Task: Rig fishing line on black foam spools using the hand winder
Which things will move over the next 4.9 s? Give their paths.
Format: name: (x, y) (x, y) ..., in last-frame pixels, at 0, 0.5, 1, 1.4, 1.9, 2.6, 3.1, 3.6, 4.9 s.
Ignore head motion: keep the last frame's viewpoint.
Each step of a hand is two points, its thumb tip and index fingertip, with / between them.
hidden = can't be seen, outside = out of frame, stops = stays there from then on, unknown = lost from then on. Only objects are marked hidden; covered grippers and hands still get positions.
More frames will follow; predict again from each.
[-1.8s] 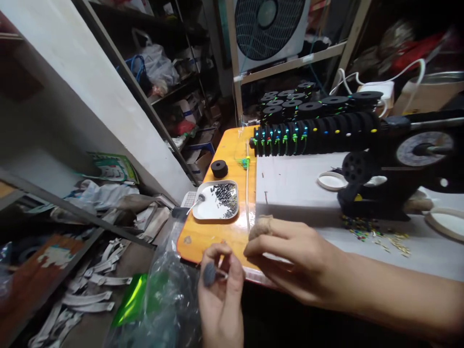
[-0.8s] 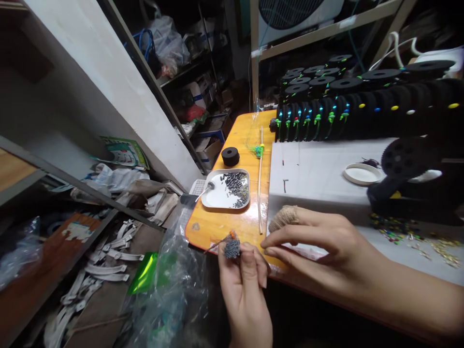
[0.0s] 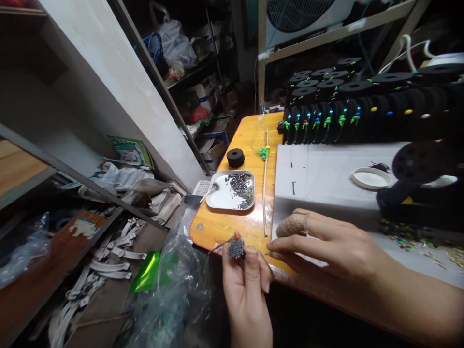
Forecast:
grey rubber stopper bundle: (236, 249) (202, 272) (221, 270) (208, 274) (214, 262) (220, 247) (238, 271) (239, 275) (214, 288)
orange rubber stopper bundle: (236, 236) (236, 236) (236, 236) (236, 236) (236, 236) (235, 239) (264, 252) (257, 255) (222, 267)
thin fishing line with black fittings: (294, 187) (292, 188) (290, 187) (273, 194) (270, 193) (277, 182) (283, 175) (289, 166) (283, 167)
left hand: (246, 250)/(257, 262) (209, 262)/(221, 268) (263, 261)/(264, 267) (241, 267)/(239, 270) (244, 252)/(240, 251) (229, 244)/(227, 234) (270, 256)/(268, 262) (269, 258)/(270, 254) (234, 264)/(242, 276)
right hand: (280, 259)/(272, 257) (288, 254)/(281, 258) (286, 258)/(279, 255) (316, 157)/(288, 151) (315, 195)/(295, 198) (287, 272)/(278, 272) (285, 258)/(278, 260) (291, 255)/(286, 258) (302, 262)/(293, 264)

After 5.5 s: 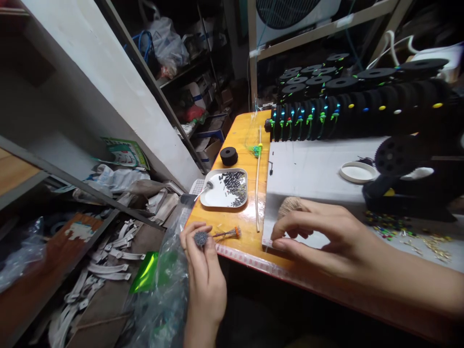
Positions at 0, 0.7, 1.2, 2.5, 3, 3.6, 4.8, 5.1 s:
grey rubber stopper bundle: (201, 239) (261, 253) (225, 253) (227, 250) (238, 248) (245, 248) (219, 178) (227, 228)
left hand: (209, 238)/(210, 230) (274, 256)/(276, 251) (238, 254)/(249, 265) (240, 252)/(252, 260) (251, 250)/(262, 255) (258, 249)/(263, 246) (223, 194)/(224, 195) (268, 240)/(256, 244)
right hand: (279, 240)/(280, 245) (278, 252)/(275, 258) (281, 249)/(273, 250) (280, 254)/(272, 254) (283, 261)/(268, 255) (283, 261)/(269, 256) (282, 240)/(279, 246) (289, 237)/(286, 244)

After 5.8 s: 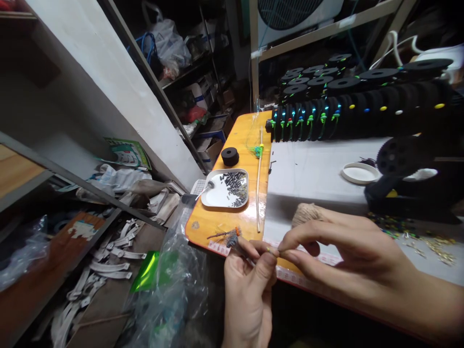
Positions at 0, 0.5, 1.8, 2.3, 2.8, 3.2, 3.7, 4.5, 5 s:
grey rubber stopper bundle: (232, 240) (234, 242) (226, 258) (238, 251) (212, 279) (252, 240) (261, 249) (232, 249) (243, 246)
thin fishing line with black fittings: (271, 167) (273, 171) (276, 166) (277, 169) (281, 168) (277, 165) (275, 166) (272, 170) (272, 168)
left hand: (270, 250)/(253, 259) (272, 250)/(255, 260) (272, 249)/(268, 255) (267, 248)/(268, 253) (241, 264)/(241, 260) (265, 245)/(274, 246) (272, 251)/(269, 245) (244, 249)/(256, 262) (255, 247)/(257, 240)
right hand: (288, 252)/(284, 253) (288, 253)/(284, 255) (285, 238)/(283, 248) (291, 206)/(275, 207) (285, 276)/(263, 276) (277, 234)/(274, 239) (278, 242)/(276, 249) (276, 244)/(270, 246) (277, 251)/(266, 250)

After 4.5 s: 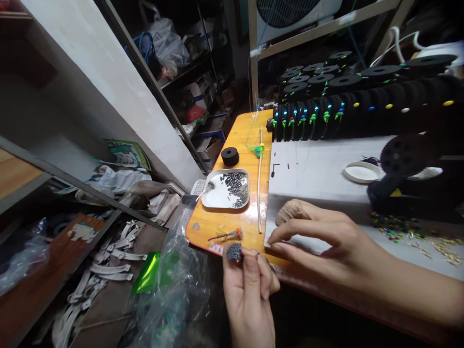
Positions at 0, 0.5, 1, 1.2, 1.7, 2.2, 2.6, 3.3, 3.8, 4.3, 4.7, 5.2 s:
grey rubber stopper bundle: (234, 252) (245, 249) (169, 273) (225, 234) (234, 250) (250, 262) (259, 273) (223, 269) (229, 289) (231, 295) (240, 277) (204, 246)
orange rubber stopper bundle: (236, 234) (236, 234) (236, 234) (236, 234) (259, 236) (267, 244) (270, 253) (235, 253) (242, 265) (244, 270) (253, 261) (215, 233)
left hand: (246, 252)/(258, 266) (257, 249)/(259, 243) (193, 252)/(195, 261) (229, 237)/(233, 226) (260, 241)/(258, 242) (268, 248)/(266, 245) (270, 259)/(278, 257) (244, 253)/(246, 254) (247, 261)/(249, 265) (247, 261)/(248, 265) (257, 257)/(262, 261) (216, 236)/(214, 234)
right hand: (279, 247)/(273, 248) (281, 255)/(268, 253) (283, 246)/(276, 250) (286, 243)/(284, 253) (278, 241)/(274, 243) (281, 241)/(278, 247) (284, 245)/(282, 253) (280, 243)/(275, 247) (282, 245)/(278, 251) (281, 244)/(277, 253) (282, 258)/(275, 258) (294, 240)/(290, 252)

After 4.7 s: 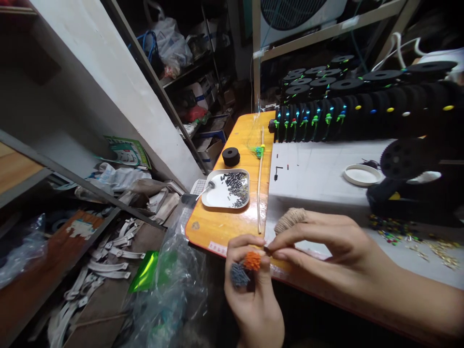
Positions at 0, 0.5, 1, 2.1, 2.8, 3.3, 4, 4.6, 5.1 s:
grey rubber stopper bundle: (239, 276) (204, 245) (208, 222) (209, 226) (250, 239) (268, 251) (241, 279) (227, 270) (252, 250)
orange rubber stopper bundle: (252, 260) (215, 232) (222, 233) (249, 238) (218, 224) stops
left hand: (257, 256)/(261, 260) (216, 235)/(214, 233) (211, 224)/(214, 217) (218, 227)/(224, 229) (260, 241)/(271, 255) (276, 250)/(274, 244) (251, 264)/(258, 271) (234, 258)/(244, 265) (263, 253)/(265, 247)
right hand: (282, 257)/(275, 257) (294, 239)/(290, 251) (283, 239)/(280, 245) (269, 239)/(264, 247) (280, 238)/(269, 240) (284, 244)/(283, 252) (278, 260)/(274, 264) (285, 260)/(278, 263) (283, 248)/(284, 257)

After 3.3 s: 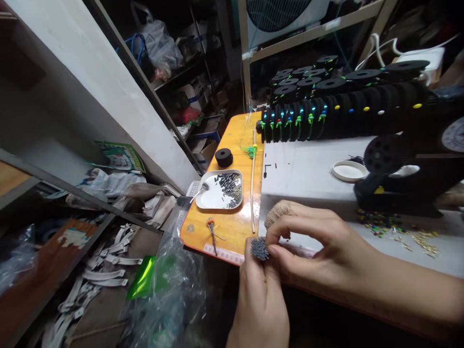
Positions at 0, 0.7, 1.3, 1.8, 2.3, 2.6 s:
grey rubber stopper bundle: (260, 250) (233, 280) (218, 273) (244, 251) (260, 262) (230, 264)
left hand: (267, 249)/(266, 244) (242, 265)/(249, 271) (225, 260)/(235, 266) (254, 253)/(257, 247) (267, 261)/(250, 245) (244, 259)/(251, 263)
right hand: (273, 244)/(273, 251) (268, 259)/(264, 264) (274, 259)/(268, 263) (272, 247)/(273, 256) (273, 255)/(267, 261) (272, 254)/(265, 259)

